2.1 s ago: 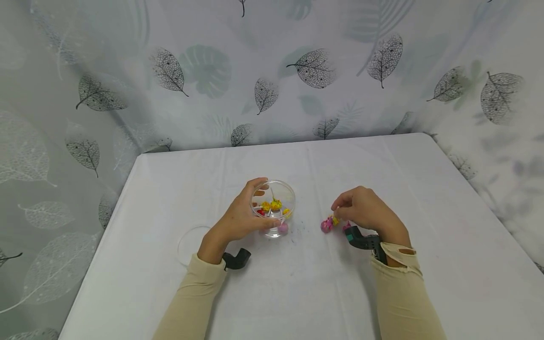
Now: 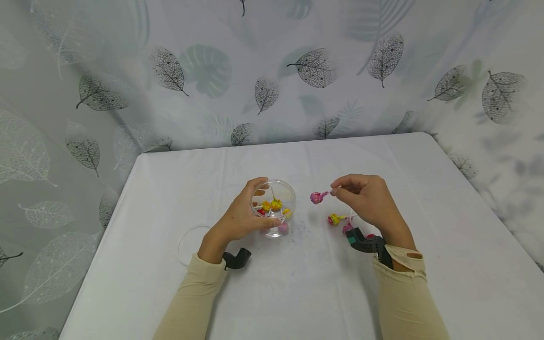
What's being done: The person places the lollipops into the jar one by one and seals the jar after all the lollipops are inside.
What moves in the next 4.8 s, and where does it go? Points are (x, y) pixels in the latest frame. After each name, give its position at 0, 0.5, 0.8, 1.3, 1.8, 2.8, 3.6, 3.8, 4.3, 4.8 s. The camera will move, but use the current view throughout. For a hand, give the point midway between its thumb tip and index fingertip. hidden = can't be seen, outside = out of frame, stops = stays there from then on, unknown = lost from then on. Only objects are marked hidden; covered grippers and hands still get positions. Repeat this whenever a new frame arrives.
pink lollipop: (318, 197) (313, 195) (311, 192) (304, 191) (299, 191) (290, 193) (287, 196) (287, 196) (286, 198) (285, 200)
right hand: (335, 190) (332, 187) (332, 185) (326, 184) (321, 185) (312, 188) (308, 191) (307, 191) (305, 192) (301, 194)

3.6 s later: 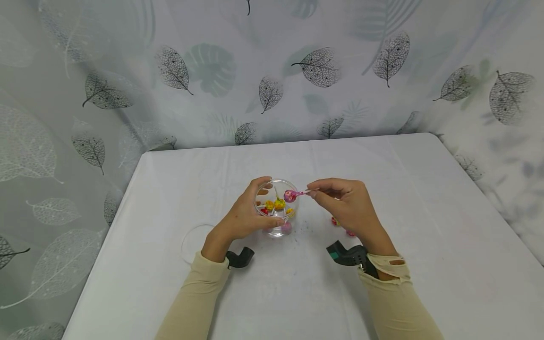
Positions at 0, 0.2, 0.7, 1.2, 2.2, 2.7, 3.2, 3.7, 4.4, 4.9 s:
red lollipop: (376, 239) (376, 239) (376, 239) (376, 239) (376, 239) (376, 239) (376, 239) (376, 239) (374, 234) (366, 225)
right hand: (312, 191) (312, 191) (310, 192) (305, 193) (325, 184) (351, 204) (358, 229) (362, 227) (373, 216) (377, 213)

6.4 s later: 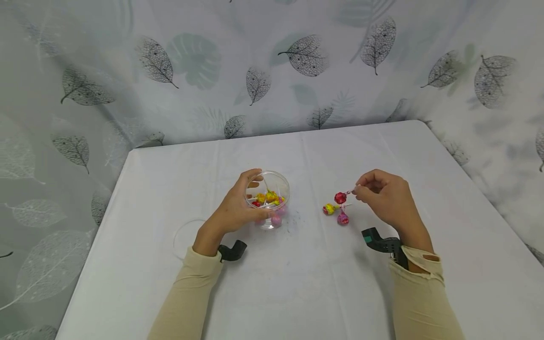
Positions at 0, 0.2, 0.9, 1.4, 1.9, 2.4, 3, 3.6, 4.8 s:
red lollipop: (342, 197) (341, 194) (336, 189) (333, 185) (330, 184) (326, 183) (317, 182) (307, 181) (287, 184)
right hand: (360, 187) (360, 184) (358, 180) (356, 177) (353, 175) (350, 174) (341, 173) (331, 173) (309, 176)

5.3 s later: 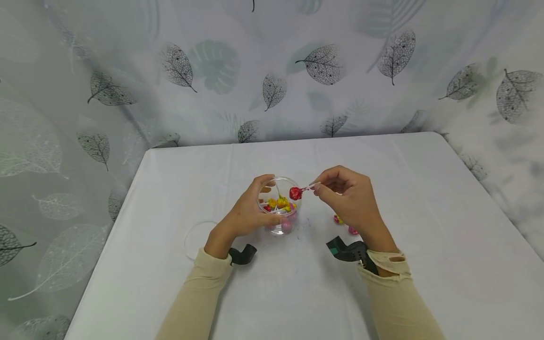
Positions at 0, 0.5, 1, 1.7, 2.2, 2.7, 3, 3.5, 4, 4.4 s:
pink lollipop: (354, 230) (354, 230) (354, 230) (354, 230) (354, 230) (363, 235) (365, 233) (367, 236) (360, 223) (356, 215)
right hand: (319, 185) (309, 190) (303, 193) (354, 199) (355, 210) (360, 210) (365, 210) (369, 215) (370, 204) (369, 198)

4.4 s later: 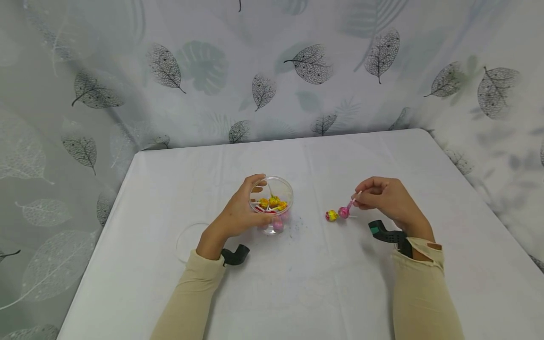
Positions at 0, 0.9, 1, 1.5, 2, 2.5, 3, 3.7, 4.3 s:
pink lollipop: (344, 212) (336, 200) (335, 198) (333, 194) (330, 192) (324, 189) (316, 189) (305, 187) (292, 190)
right hand: (358, 194) (355, 186) (355, 186) (355, 183) (354, 181) (349, 179) (341, 180) (331, 178) (314, 180)

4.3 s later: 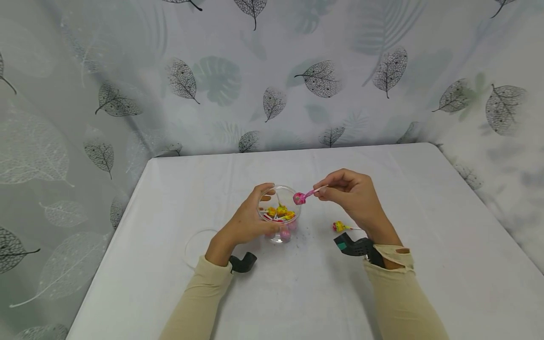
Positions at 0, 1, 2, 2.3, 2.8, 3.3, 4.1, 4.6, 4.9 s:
pink lollipop: (301, 197) (292, 206) hidden hidden hidden hidden hidden hidden hidden
yellow lollipop: (340, 227) (340, 227) (340, 227) (340, 227) (340, 227) (342, 226) (341, 222) (340, 217) (339, 215)
right hand: (323, 188) (309, 192) (344, 209) (354, 219) (358, 230) (360, 228) (356, 218) (356, 213) (356, 210)

